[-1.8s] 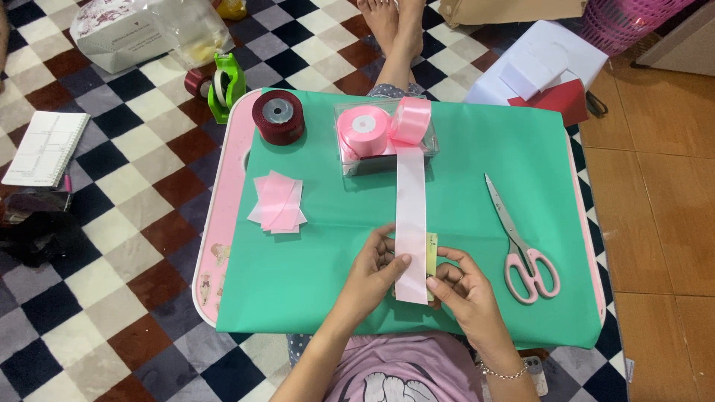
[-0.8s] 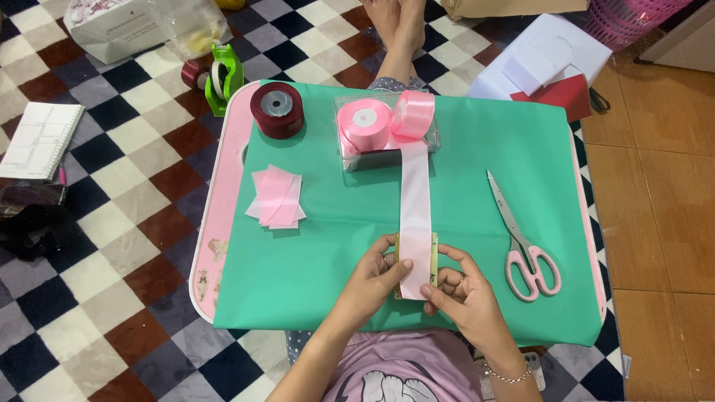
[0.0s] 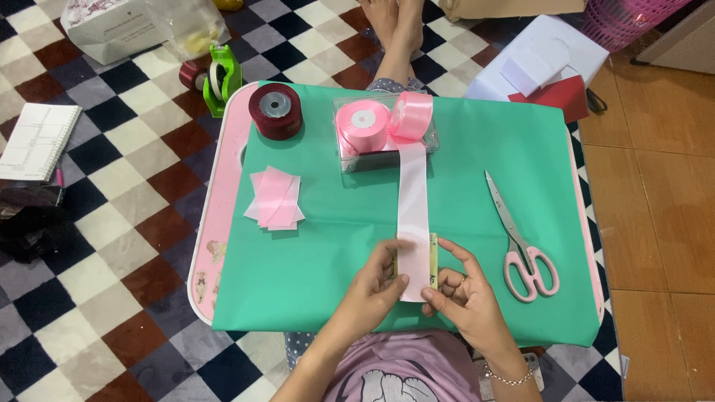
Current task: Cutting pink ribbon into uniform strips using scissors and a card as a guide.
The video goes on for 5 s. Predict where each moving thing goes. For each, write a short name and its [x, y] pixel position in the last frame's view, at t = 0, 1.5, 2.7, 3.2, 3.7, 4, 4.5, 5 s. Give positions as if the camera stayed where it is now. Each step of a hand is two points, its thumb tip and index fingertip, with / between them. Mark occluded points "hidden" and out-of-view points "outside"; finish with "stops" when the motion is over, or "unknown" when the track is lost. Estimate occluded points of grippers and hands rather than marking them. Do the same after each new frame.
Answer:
pink-handled scissors: [517, 242] [517, 241] [484, 256] [473, 251] [474, 251] [473, 250] [520, 227] [506, 223]
yellow-green plastic card: [422, 266] [414, 273] [408, 279] stops
long pink ribbon with roll: [413, 216] [406, 218] [402, 218] [400, 220] [401, 219] [401, 218] [430, 182] [430, 182]
left hand: [406, 277]/[413, 250] [393, 281]/[411, 253] [386, 287]/[406, 259] stops
right hand: [425, 292]/[437, 240] [525, 279]/[527, 248] [512, 284]/[476, 254] [501, 282]/[474, 253] [497, 274]/[479, 257] [497, 268]/[478, 256] [526, 253]/[522, 227] [504, 245]/[519, 238]

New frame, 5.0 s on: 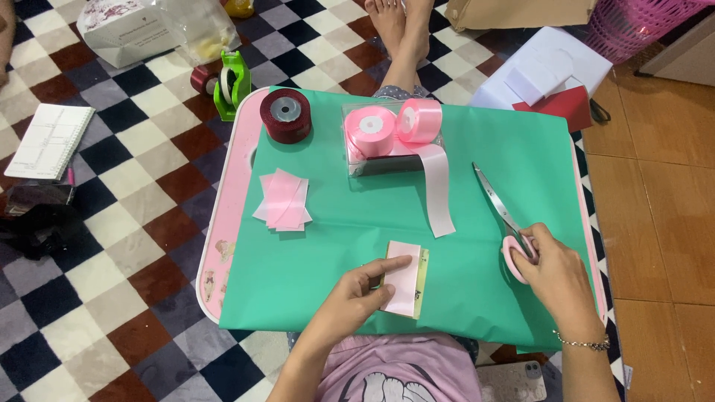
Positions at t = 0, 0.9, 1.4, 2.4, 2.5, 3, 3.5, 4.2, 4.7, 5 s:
yellow-green plastic card: [410, 283] [417, 284] [441, 272] [490, 260] [494, 260] [484, 260] [433, 274] [423, 283] stops
long pink ribbon with roll: [437, 185] [437, 185] [437, 185] [437, 185] [437, 185] [430, 205] [414, 220] [418, 211] stops
short pink ribbon strip: [400, 278] [406, 281] [326, 228] [289, 194] stops
left hand: [391, 289]/[410, 260] [397, 291]/[416, 264] [320, 252]/[333, 211] [400, 209]/[391, 186] [438, 212]/[416, 183] [431, 225]/[437, 219] [411, 269]/[422, 263] [406, 277]/[425, 255] stops
right hand: [509, 250]/[524, 244] [412, 290]/[410, 290] [457, 281]/[460, 296] [506, 273]/[506, 288] [511, 273]/[509, 287] [502, 272]/[500, 284] [449, 282]/[457, 298] [437, 289]/[448, 303] [437, 289]/[448, 308] [435, 290]/[447, 309]

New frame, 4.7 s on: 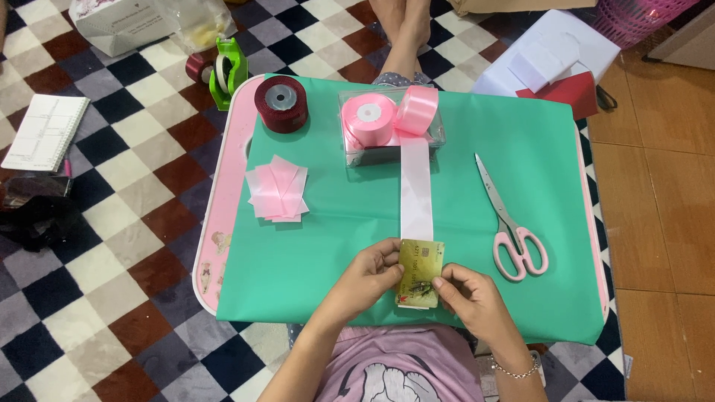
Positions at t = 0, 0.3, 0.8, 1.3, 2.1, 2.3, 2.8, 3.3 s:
pink-handled scissors: [507, 222] [507, 222] [507, 222] [507, 222] [505, 222] [507, 224] [549, 260] [497, 252]
left hand: [403, 268]/[422, 249] [401, 270]/[421, 250] [400, 270]/[421, 251] [410, 267]/[416, 247] [405, 268]/[409, 236] stops
right hand: [435, 280]/[446, 299] [434, 281]/[445, 300] [433, 280]/[447, 301] [435, 285]/[446, 304] [508, 263]/[516, 220] [523, 264]/[520, 239] [570, 297]/[535, 260] [532, 287]/[493, 255]

